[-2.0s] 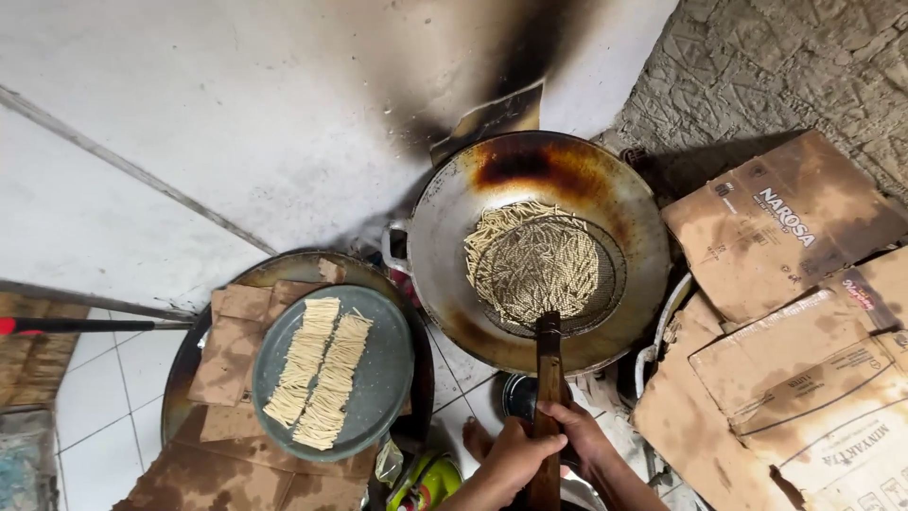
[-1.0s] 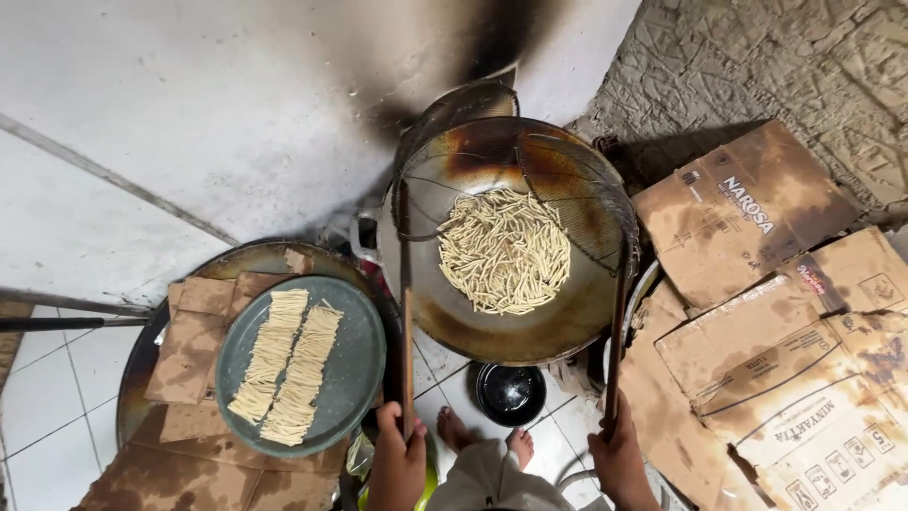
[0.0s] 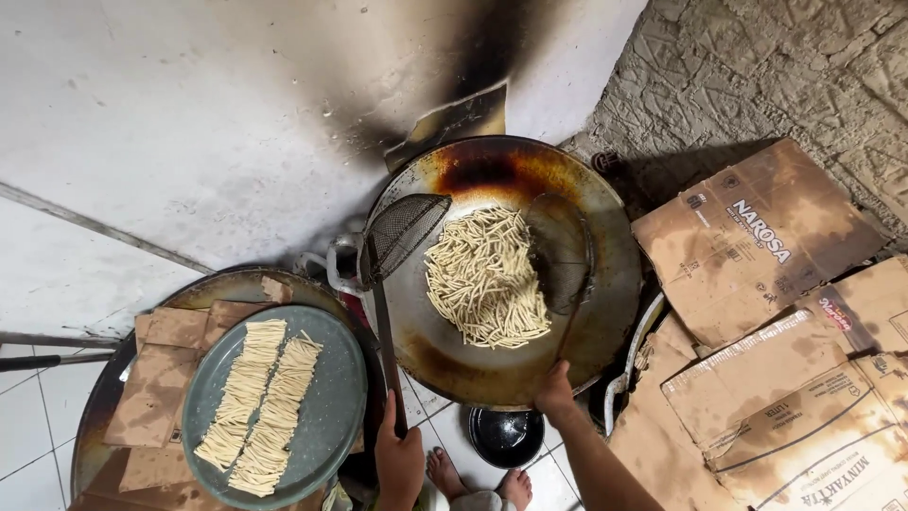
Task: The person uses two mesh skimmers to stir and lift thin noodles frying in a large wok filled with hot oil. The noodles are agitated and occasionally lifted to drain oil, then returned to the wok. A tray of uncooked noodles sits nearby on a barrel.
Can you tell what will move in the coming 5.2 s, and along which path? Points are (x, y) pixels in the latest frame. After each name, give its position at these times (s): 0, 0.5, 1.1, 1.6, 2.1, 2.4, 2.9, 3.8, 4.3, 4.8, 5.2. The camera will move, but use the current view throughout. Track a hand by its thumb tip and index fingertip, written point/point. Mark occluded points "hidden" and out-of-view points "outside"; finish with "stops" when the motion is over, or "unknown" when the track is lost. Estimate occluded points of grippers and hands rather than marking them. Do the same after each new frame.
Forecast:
wire mesh skimmer with dark wooden handle: (375, 270) (374, 253) (392, 266) (361, 257) (344, 246) (338, 256) (342, 267) (345, 260) (350, 269) (341, 260) (338, 264)
wire mesh skimmer with reddish wooden handle: (582, 295) (579, 265) (545, 290) (504, 281) (496, 296) (505, 314) (498, 329) (534, 273) (542, 274) (511, 293) (520, 262)
batch of thin fried noodles: (485, 277) (470, 280) (475, 263) (442, 261) (459, 284) (474, 277) (465, 274) (482, 283) (475, 283) (486, 268) (490, 272)
left hand: (409, 435)/(388, 390) (403, 408)/(383, 368) (420, 397)/(399, 366) (398, 382)/(375, 351) (382, 373)/(358, 344) (374, 384)/(350, 349) (375, 409)/(352, 372) (380, 418)/(357, 373) (381, 431)/(359, 389) (376, 429)/(354, 383) (373, 434)/(349, 390)
right hand: (532, 385)/(554, 368) (583, 389)/(588, 362) (526, 369)/(533, 367) (490, 409)/(497, 390) (511, 474)/(521, 434) (553, 506)/(548, 452) (554, 510)/(549, 451) (552, 400)/(563, 383) (559, 430)/(573, 400) (516, 409)/(523, 393) (529, 395)/(535, 370)

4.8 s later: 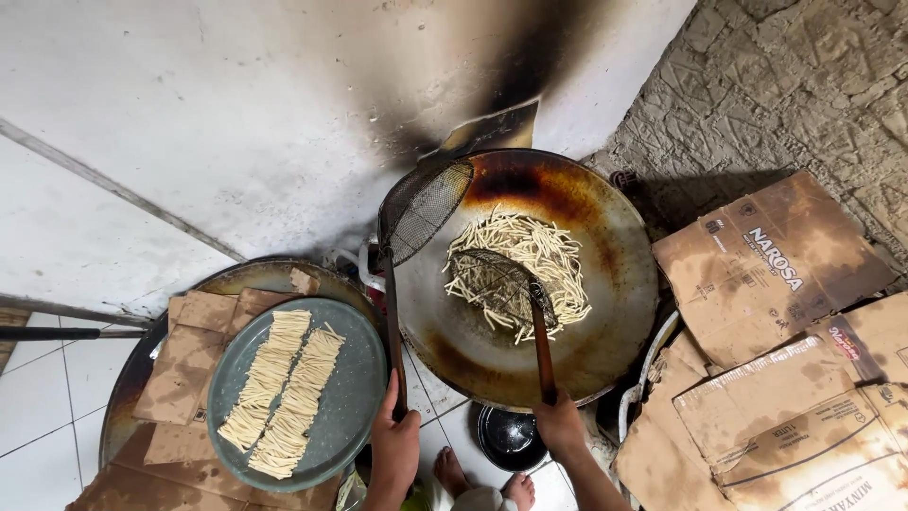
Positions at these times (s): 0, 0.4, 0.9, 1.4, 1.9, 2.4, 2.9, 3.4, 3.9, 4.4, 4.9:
wire mesh skimmer with dark wooden handle: (387, 255) (384, 259) (393, 271) (389, 277) (381, 271) (378, 280) (389, 271) (385, 294) (378, 317) (385, 301) (380, 308)
wire mesh skimmer with reddish wooden handle: (536, 298) (548, 269) (548, 268) (561, 259) (501, 253) (539, 262) (526, 290) (544, 310) (538, 318) (492, 278) (554, 276)
batch of thin fried noodles: (518, 273) (522, 276) (511, 286) (515, 283) (517, 285) (512, 285) (520, 276) (534, 293) stops
left hand: (412, 414)/(391, 371) (410, 418)/(387, 377) (415, 428)/(395, 387) (413, 437)/(392, 392) (400, 440)/(378, 391) (399, 438)/(378, 396) (413, 438)/(393, 391) (418, 478)/(392, 423) outside/(395, 459) (447, 507)/(408, 451) outside/(406, 458)
right hand: (536, 407)/(542, 394) (551, 395)/(556, 372) (566, 388)/(579, 359) (576, 385)/(581, 355) (549, 364)/(546, 327) (548, 396)/(561, 359) (551, 423)/(553, 381) (551, 434)/(559, 395) (551, 431)/(557, 395) (550, 398)/(541, 362) (573, 399)/(577, 364)

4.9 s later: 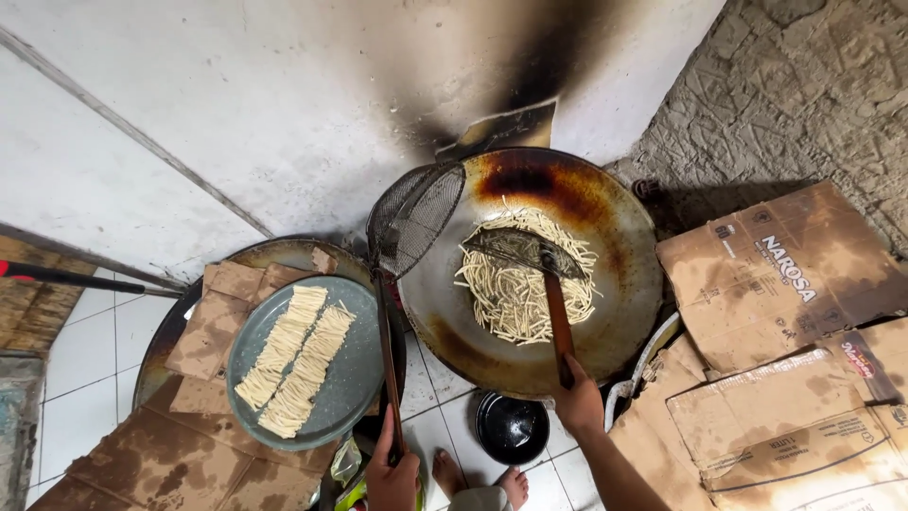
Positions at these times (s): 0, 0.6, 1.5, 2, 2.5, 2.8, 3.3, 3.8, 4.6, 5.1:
wire mesh skimmer with dark wooden handle: (376, 270) (378, 260) (382, 263) (383, 260) (383, 256) (383, 253) (390, 170) (404, 269) (422, 310) (397, 330)
wire mesh skimmer with reddish wooden handle: (549, 263) (585, 274) (575, 241) (524, 206) (554, 266) (548, 251) (649, 264) (566, 344) (593, 358) (604, 380)
left hand: (412, 458)/(386, 407) (396, 440)/(375, 389) (389, 419)/(378, 393) unknown
right hand: (556, 380)/(566, 350) (566, 391)/(582, 362) (568, 353)/(579, 323) (548, 313)/(551, 285) (569, 389)/(576, 353) (559, 371)/(567, 338) (596, 485)/(634, 477) outside outside outside

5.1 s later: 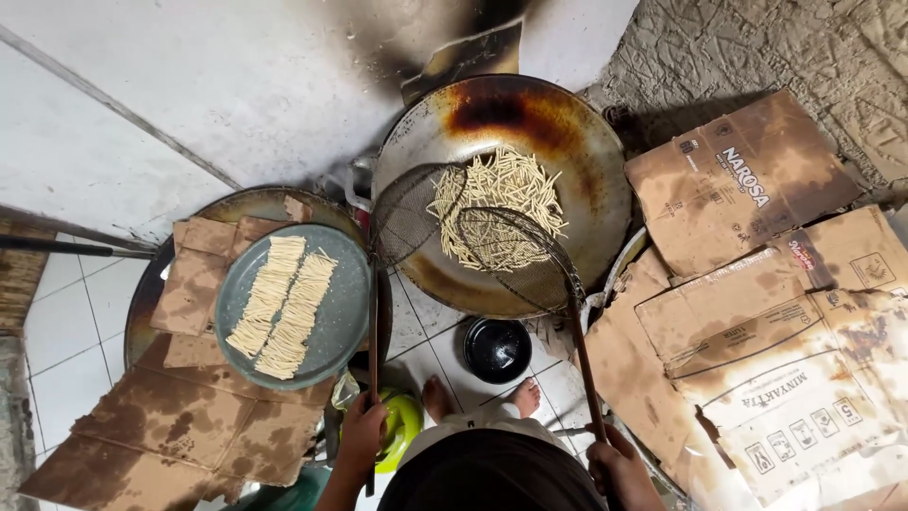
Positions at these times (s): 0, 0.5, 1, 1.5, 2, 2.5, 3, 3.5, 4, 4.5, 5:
wire mesh skimmer with dark wooden handle: (375, 258) (376, 265) (377, 261) (373, 259) (370, 254) (380, 255) (398, 207) (416, 157) (411, 168) (408, 155) (410, 180)
wire mesh skimmer with reddish wooden handle: (572, 284) (573, 297) (556, 288) (571, 284) (584, 287) (583, 292) (575, 243) (570, 206) (564, 221) (595, 197) (573, 225)
batch of thin fried noodles: (498, 207) (498, 207) (498, 207) (498, 207) (498, 207) (498, 207) (498, 207) (498, 207) (490, 201) (489, 194) (481, 197)
left hand: (382, 412)/(378, 411) (374, 403)/(372, 399) (376, 389)/(371, 390) (371, 383)/(376, 380) (372, 383)/(374, 382) (367, 383)/(371, 384) (395, 331)/(398, 335) (424, 279)/(425, 279) (418, 289)/(421, 292) (417, 263)/(420, 264) (427, 271)/(423, 269)
right hand: (590, 450)/(581, 430) (570, 450)/(567, 430) (556, 434)/(555, 414) (563, 430)/(564, 417) (559, 432)/(564, 419) (546, 429)/(552, 417) (533, 370)/(548, 347) (534, 304)/(544, 282) (522, 317)/(537, 296) (549, 278)/(564, 261) (520, 277)/(530, 275)

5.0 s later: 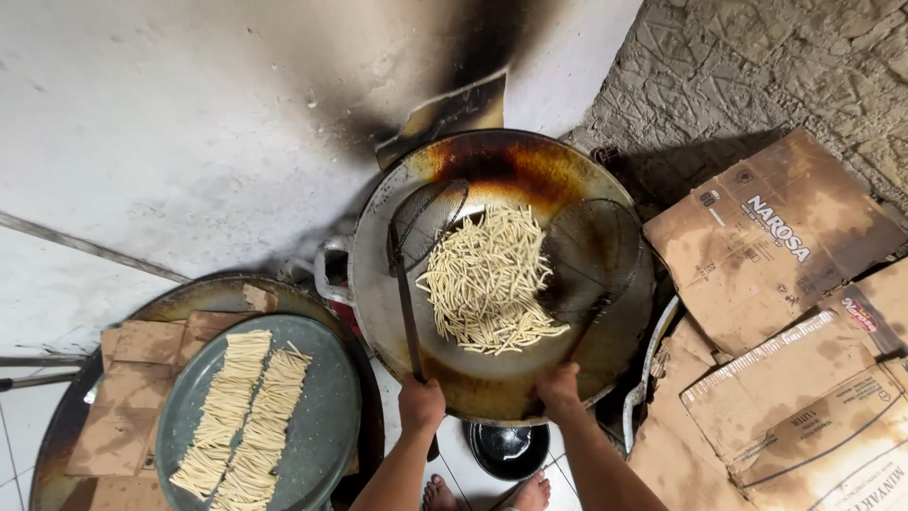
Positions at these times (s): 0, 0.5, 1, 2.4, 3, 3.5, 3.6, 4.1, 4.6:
wire mesh skimmer with dark wooden handle: (399, 265) (418, 236) (402, 220) (395, 251) (397, 305) (378, 285) (381, 273) (377, 278) (393, 282)
wire mesh skimmer with reddish wooden handle: (602, 305) (560, 271) (633, 238) (608, 297) (538, 343) (539, 316) (529, 314) (579, 294) (572, 301)
batch of thin fried noodles: (487, 280) (476, 274) (493, 274) (488, 289) (481, 290) (470, 297) (472, 299) (479, 295) (476, 281)
left hand: (429, 379)/(422, 373) (451, 360)/(450, 359) (429, 350)/(424, 347) (420, 398)/(421, 396) (438, 430)/(435, 428) (417, 402)/(416, 399) (418, 396)/(420, 393) (418, 396)/(417, 393) (427, 396)/(425, 392)
right hand: (545, 375)/(556, 370) (532, 407)/(542, 384) (614, 350)/(619, 325) (617, 445)/(622, 411) (509, 412)/(510, 421) (529, 481)/(536, 452) (537, 493)/(542, 458) (585, 434)/(594, 400) (545, 370)/(558, 362)

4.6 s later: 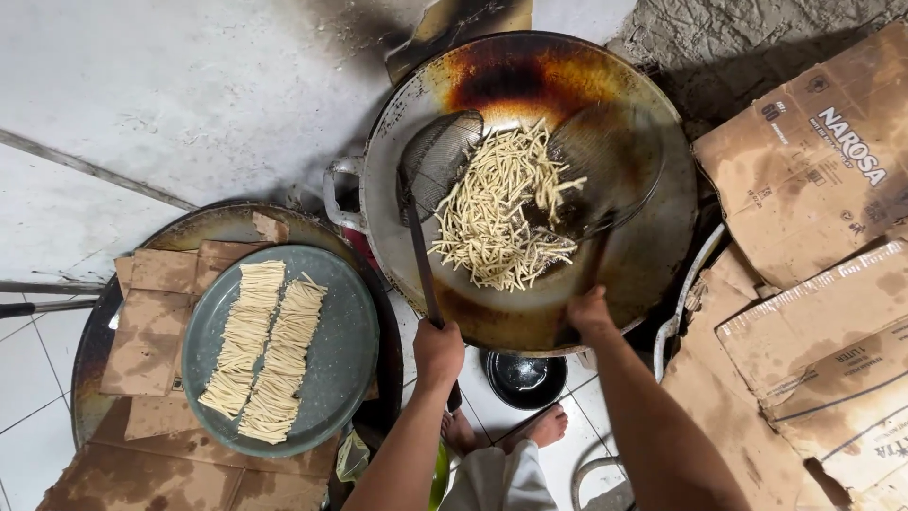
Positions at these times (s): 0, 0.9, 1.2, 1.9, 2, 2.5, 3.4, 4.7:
wire mesh skimmer with dark wooden handle: (409, 206) (397, 171) (400, 182) (393, 198) (388, 198) (373, 184) (397, 207) (409, 160)
wire mesh skimmer with reddish wooden handle: (603, 230) (562, 254) (590, 257) (573, 230) (567, 243) (556, 174) (605, 225) (623, 217)
batch of thin fried noodles: (499, 206) (491, 233) (510, 219) (512, 197) (516, 195) (516, 205) (518, 214) (518, 214)
left hand: (447, 325)/(445, 322) (426, 290)/(430, 296) (424, 306)/(429, 309) (424, 324)/(428, 330) (419, 326)/(423, 332) (409, 324)/(414, 332) (428, 338)/(430, 341) (423, 385)/(422, 380)
right hand: (569, 302)/(584, 294) (595, 439)/(602, 401) (621, 444)/(626, 402) (604, 401)/(602, 340) (606, 418)/(601, 354) (587, 338)/(586, 285) (629, 391)/(630, 337) (613, 440)/(631, 428)

